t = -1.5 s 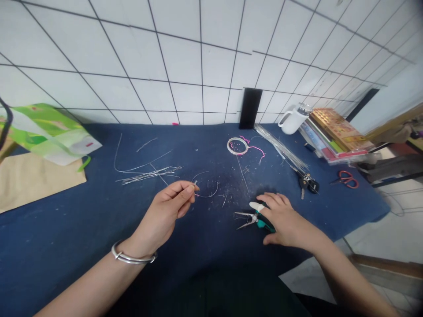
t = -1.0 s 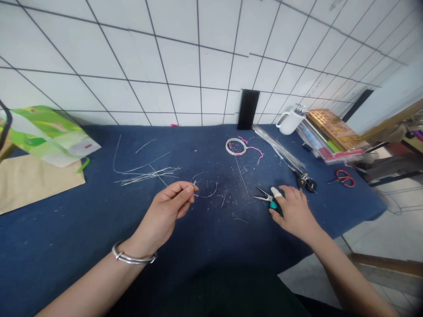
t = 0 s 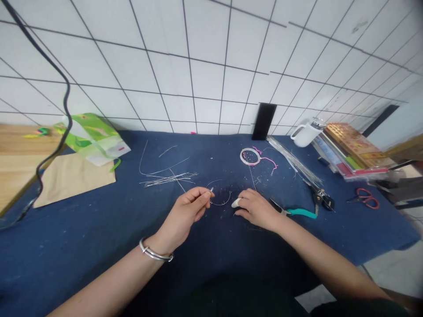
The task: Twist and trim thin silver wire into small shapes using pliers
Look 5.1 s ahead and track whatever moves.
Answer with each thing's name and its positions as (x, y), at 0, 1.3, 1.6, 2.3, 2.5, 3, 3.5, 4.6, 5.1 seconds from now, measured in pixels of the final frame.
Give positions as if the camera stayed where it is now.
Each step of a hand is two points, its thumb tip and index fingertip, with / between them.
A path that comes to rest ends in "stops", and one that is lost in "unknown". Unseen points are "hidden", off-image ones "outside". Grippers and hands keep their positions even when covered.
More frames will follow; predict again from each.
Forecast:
small bundle of thin silver wires: (211, 191) (210, 192) (211, 192) (172, 211) (182, 219) (187, 229) (179, 229) (168, 229) (168, 229)
bunch of straight silver wires: (169, 180) (169, 180) (169, 180) (169, 180) (169, 180) (159, 179) (160, 180) (162, 182) (162, 184)
left hand: (210, 194)/(213, 196) (211, 195)/(214, 196) (212, 195)/(215, 199) (165, 215)/(173, 211) (170, 221)/(179, 219) (174, 229)/(180, 229) (166, 222)/(175, 218) (153, 192)/(158, 190) (145, 189)/(155, 185)
right hand: (237, 212)/(237, 208) (259, 222)/(266, 220) (258, 229)/(259, 232) (266, 178)/(268, 180) (226, 182)/(230, 182) (171, 182)/(175, 175) (174, 179)/(172, 179) (183, 176)/(182, 176) (197, 183)/(199, 184)

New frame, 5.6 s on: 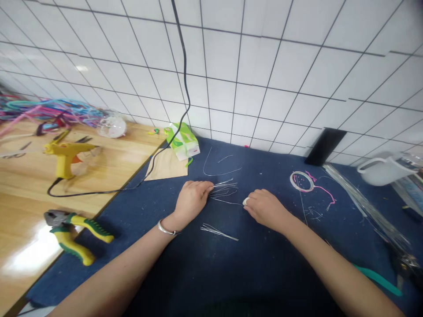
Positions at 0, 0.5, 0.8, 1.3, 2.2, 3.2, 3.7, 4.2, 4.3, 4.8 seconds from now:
bunch of straight silver wires: (220, 186) (217, 173) (227, 192) (209, 206) (261, 211) (274, 223) (270, 219) (263, 228) (265, 227) (275, 235)
left hand: (211, 188)/(214, 187) (212, 184)/(217, 186) (225, 198)/(228, 197) (215, 217)/(217, 218) (220, 193)/(242, 196) (221, 195)/(244, 198) (253, 227)/(260, 224) (243, 237)/(248, 243) (239, 237)/(244, 239) (228, 239)/(226, 243)
right hand: (247, 207)/(250, 208) (234, 199)/(236, 202) (227, 202)/(233, 199) (209, 213)/(209, 207) (246, 223)/(241, 216) (254, 227)/(251, 230) (260, 221)/(253, 223) (261, 229)/(258, 235) (265, 226)/(261, 231) (277, 234)/(274, 239)

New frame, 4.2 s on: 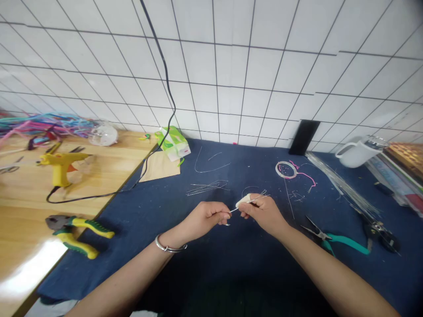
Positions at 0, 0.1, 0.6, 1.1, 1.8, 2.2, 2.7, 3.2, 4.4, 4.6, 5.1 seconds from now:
bunch of straight silver wires: (244, 205) (246, 204) (255, 210) (256, 211) (249, 213) (246, 204) (212, 198) (229, 184) (253, 215) (254, 218) (264, 212)
left hand: (227, 214)/(233, 219) (224, 215)/(230, 216) (217, 220)/(216, 224) (212, 215)/(212, 221) (249, 210)/(248, 214) (243, 212)/(242, 212) (218, 207)/(217, 204) (207, 184)/(214, 185) (247, 222)/(248, 227) (250, 227)/(252, 231) (264, 219)/(266, 224)
right hand: (241, 205)/(240, 211) (245, 203)/(243, 208) (256, 209)/(255, 215) (256, 211)/(255, 216) (250, 209)/(251, 216) (243, 205)/(243, 211) (214, 202)/(216, 205) (223, 189)/(222, 191) (252, 215)/(247, 209) (260, 216)/(255, 213) (263, 213)/(260, 216)

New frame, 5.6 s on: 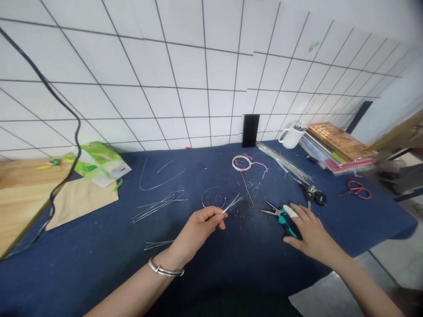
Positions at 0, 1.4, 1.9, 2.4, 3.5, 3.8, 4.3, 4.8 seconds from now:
teal-handled needle-nose pliers: (286, 220) (242, 223) (236, 223) (235, 223) (238, 226) (238, 227) stops
bunch of straight silver wires: (227, 209) (223, 215) (221, 218) (220, 219) (226, 220) stops
left hand: (224, 215)/(228, 217) (218, 222)/(223, 223) (218, 224)/(223, 229) (218, 225)/(222, 231) (222, 226)/(223, 234) (222, 228)/(224, 237) (222, 226)/(225, 233) (224, 227)/(223, 240)
right hand: (289, 236)/(288, 215) (250, 245)/(234, 212) (244, 247)/(227, 218) (238, 244)/(226, 219) (236, 237)/(239, 230) (244, 240)/(240, 232) (245, 242)/(238, 232) (243, 247)/(236, 236)

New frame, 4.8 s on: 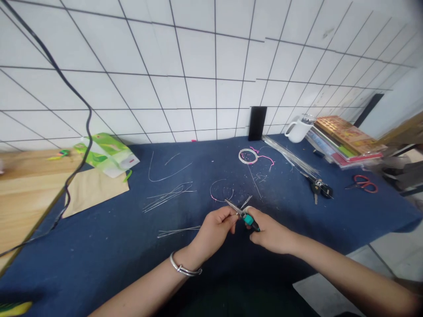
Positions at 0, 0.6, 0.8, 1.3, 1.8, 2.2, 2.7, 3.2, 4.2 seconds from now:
bunch of straight silver wires: (240, 210) (238, 209) (239, 209) (242, 218) (242, 211) (241, 207) stops
right hand: (255, 236)/(247, 225) (250, 230)/(248, 223) (253, 230)/(249, 222) (254, 235)/(247, 224) (252, 240)/(247, 230) (253, 242)/(246, 231) (256, 236)/(246, 223) (249, 235)/(247, 224) (247, 243)/(242, 232)

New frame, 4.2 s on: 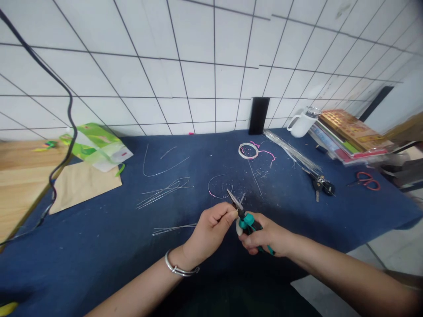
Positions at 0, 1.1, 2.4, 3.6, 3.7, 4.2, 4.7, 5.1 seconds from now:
left hand: (236, 212)/(234, 225) (238, 212)/(237, 224) (236, 215)/(239, 222) (236, 217)/(238, 225) (236, 215)/(238, 225) (235, 210)/(238, 217) (237, 210)/(237, 219) (239, 209)/(240, 219)
right hand: (247, 245)/(241, 233) (255, 243)/(244, 224) (246, 229)/(246, 225) (250, 232)/(247, 224) (248, 238)/(243, 231) (248, 227)/(244, 220) (243, 238)/(240, 230) (248, 243)/(240, 223)

